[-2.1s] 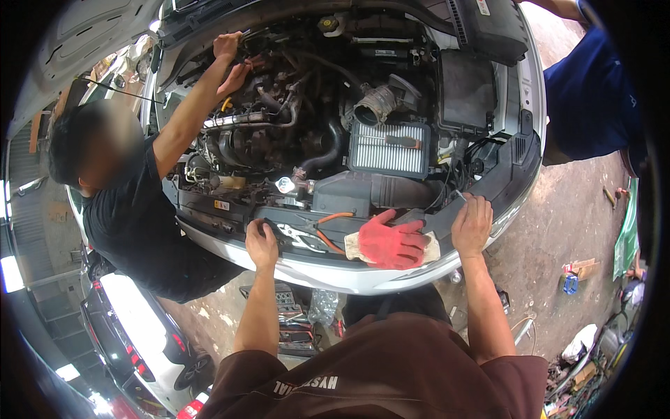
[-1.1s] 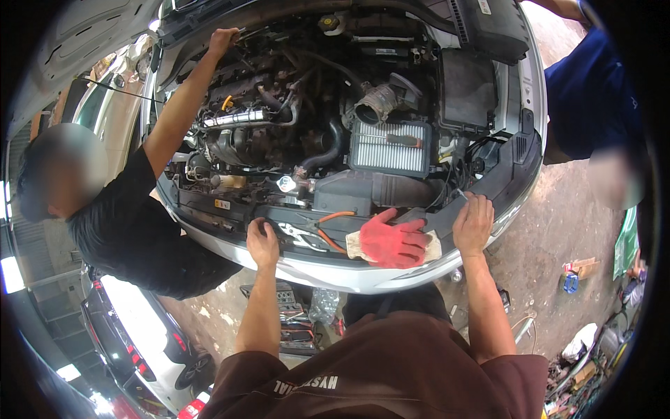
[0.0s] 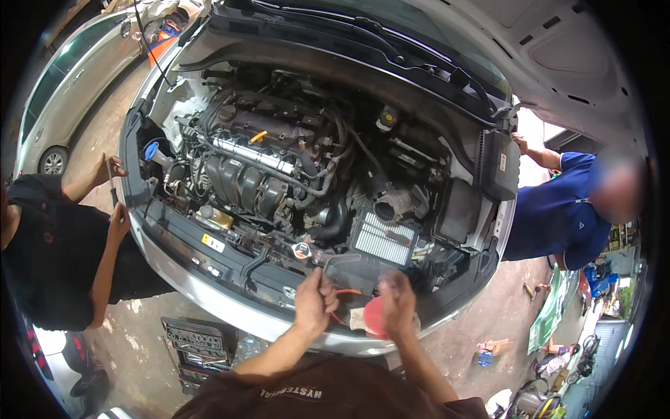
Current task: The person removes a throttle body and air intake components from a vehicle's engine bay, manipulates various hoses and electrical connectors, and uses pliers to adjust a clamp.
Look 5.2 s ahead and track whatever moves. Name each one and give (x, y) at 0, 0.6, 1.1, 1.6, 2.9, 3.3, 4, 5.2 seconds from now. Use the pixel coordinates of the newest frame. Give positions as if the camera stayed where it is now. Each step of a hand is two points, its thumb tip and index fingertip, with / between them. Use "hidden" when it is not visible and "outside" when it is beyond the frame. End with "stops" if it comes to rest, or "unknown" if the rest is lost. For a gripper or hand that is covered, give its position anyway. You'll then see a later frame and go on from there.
thin white cigarette-like stick: hidden hidden hidden hidden hidden hidden (346, 224) (323, 207)
long metal ratchet wrench: hidden hidden (308, 91) (276, 108) (297, 104) stops
curved black radiator hose: (335, 225) (335, 225) (335, 225) (335, 225) (335, 225) (335, 225) (335, 225) (297, 219)
left hand: (316, 270)/(325, 283) (273, 301)/(270, 310) (277, 307)/(271, 309) (276, 298)/(272, 305) (353, 297)/(356, 293) (401, 303)/(403, 291) (327, 224)/(315, 220) (314, 218)/(292, 230)
right hand: (383, 282)/(387, 274) (337, 107)/(348, 107) (325, 103)/(335, 102) (302, 121)/(298, 113) (398, 307)/(388, 309) (411, 314)/(403, 314) (350, 230)/(346, 232) (326, 212)/(328, 212)

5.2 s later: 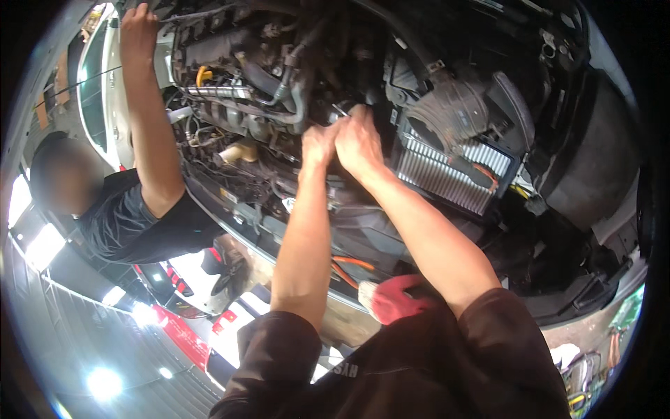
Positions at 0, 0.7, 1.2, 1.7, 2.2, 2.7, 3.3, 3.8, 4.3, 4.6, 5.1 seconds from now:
thin white cigarette-like stick: (339, 110) (340, 108) (340, 109) (337, 109) (341, 109) (342, 107) (328, 96) (336, 101) hidden hidden hidden
curved black radiator hose: (327, 123) (327, 124) (328, 121) (325, 121) (327, 121) (328, 120) (319, 120) (320, 115) (317, 114) (314, 114) hidden
left hand: (345, 119)/(326, 136) (337, 129)/(315, 122) (341, 126)/(308, 109) (341, 124)/(308, 117) (346, 123)/(300, 110) (346, 120)/(300, 109) (328, 123)/(300, 110) (337, 127)/(314, 119) (337, 125)/(313, 114) (337, 121)/(321, 111) (335, 123)/(319, 113)
right hand: (343, 120)/(354, 113) (346, 114)/(349, 111) (345, 114)/(350, 110) (345, 115)/(348, 111) (347, 116)/(351, 112) (347, 116)/(352, 112) (338, 105)/(339, 95) (334, 102)/(337, 95) (328, 100)/(331, 93) (324, 99)/(327, 93) (320, 105)/(321, 95)

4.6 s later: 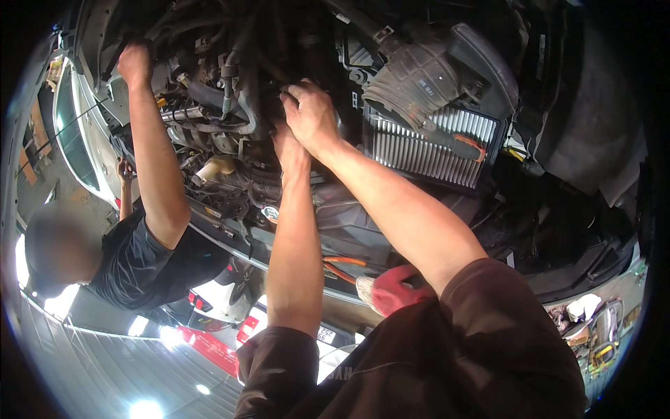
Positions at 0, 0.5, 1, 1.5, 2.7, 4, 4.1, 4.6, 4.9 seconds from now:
left hand: (307, 114)/(289, 106) (305, 117)/(288, 109) (309, 115)/(291, 109) (304, 117)/(286, 113) (295, 120)/(288, 122) (294, 111)/(288, 118) (294, 111)/(288, 119) (299, 118)/(294, 125) (300, 114)/(295, 119)
right hand: (284, 96)/(286, 88) (282, 103)/(282, 92) (278, 106)/(285, 100) (275, 110)/(280, 103) (272, 102)/(278, 95) (276, 109)/(283, 96) (276, 109)/(284, 96) (280, 108)/(282, 93) (279, 102)/(285, 90)

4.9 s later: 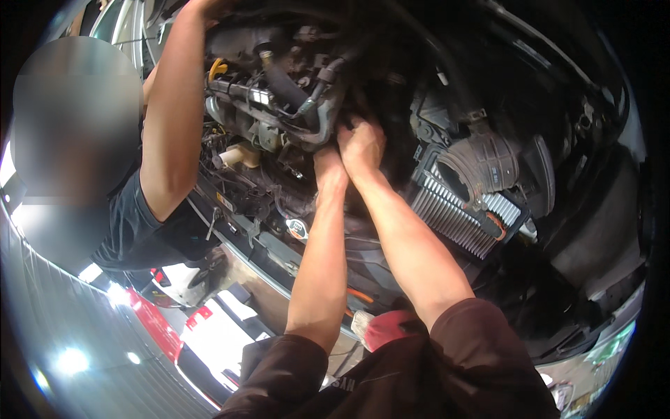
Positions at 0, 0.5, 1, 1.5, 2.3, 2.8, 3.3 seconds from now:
left hand: (346, 139)/(336, 141) (343, 140)/(345, 143) (341, 143)/(339, 145) (340, 147)/(329, 148) (346, 153)/(335, 153) (345, 146)/(340, 143) (342, 147)/(342, 146)

